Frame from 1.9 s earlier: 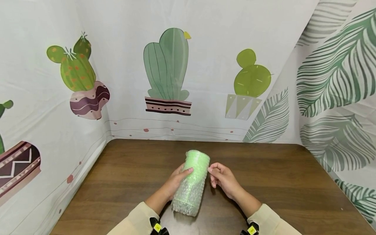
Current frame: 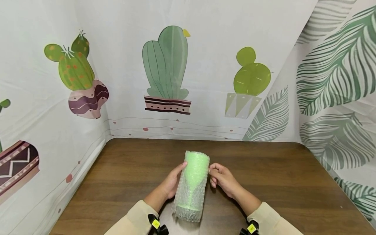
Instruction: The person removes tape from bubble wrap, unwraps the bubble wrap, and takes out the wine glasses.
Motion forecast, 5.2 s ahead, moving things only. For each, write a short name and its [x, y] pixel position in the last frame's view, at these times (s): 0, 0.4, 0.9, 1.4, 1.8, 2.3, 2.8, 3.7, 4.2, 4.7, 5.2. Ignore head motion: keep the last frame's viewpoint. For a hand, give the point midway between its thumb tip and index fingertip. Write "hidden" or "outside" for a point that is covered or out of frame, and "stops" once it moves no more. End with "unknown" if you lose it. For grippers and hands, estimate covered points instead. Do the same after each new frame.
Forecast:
left hand: [192, 166] [190, 162] [190, 162] [190, 162] [188, 161] [188, 160] [186, 160] [186, 161] [187, 161] stops

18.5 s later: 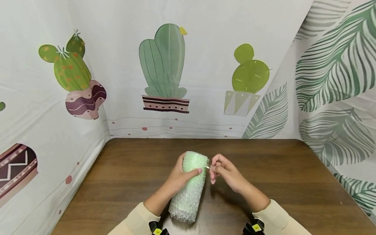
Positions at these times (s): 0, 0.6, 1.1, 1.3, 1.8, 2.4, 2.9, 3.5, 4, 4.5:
green wine glass in bubble wrap: [189, 187] [186, 183] [187, 184] [188, 185] [188, 185] [187, 184] [187, 183] [189, 179] [189, 180] [191, 188]
strip of clear tape: [208, 168] [206, 165] [206, 167] [206, 166] [208, 168] [208, 167] [208, 167] [211, 162] stops
left hand: [195, 160] [192, 158] [194, 159] [195, 159] [195, 160] [193, 159] [194, 160] [183, 151] [187, 152] [190, 162]
right hand: [214, 168] [210, 168] [210, 170] [211, 170] [210, 169] [210, 168] [210, 167] [216, 162] stops

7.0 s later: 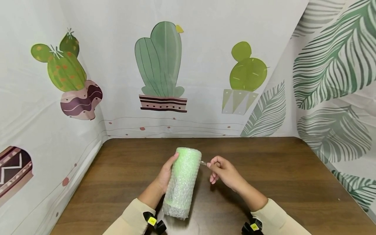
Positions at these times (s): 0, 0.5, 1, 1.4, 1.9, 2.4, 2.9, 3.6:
left hand: [185, 160] [183, 159] [183, 159] [182, 154] [180, 151] [181, 152] [180, 151] [183, 153]

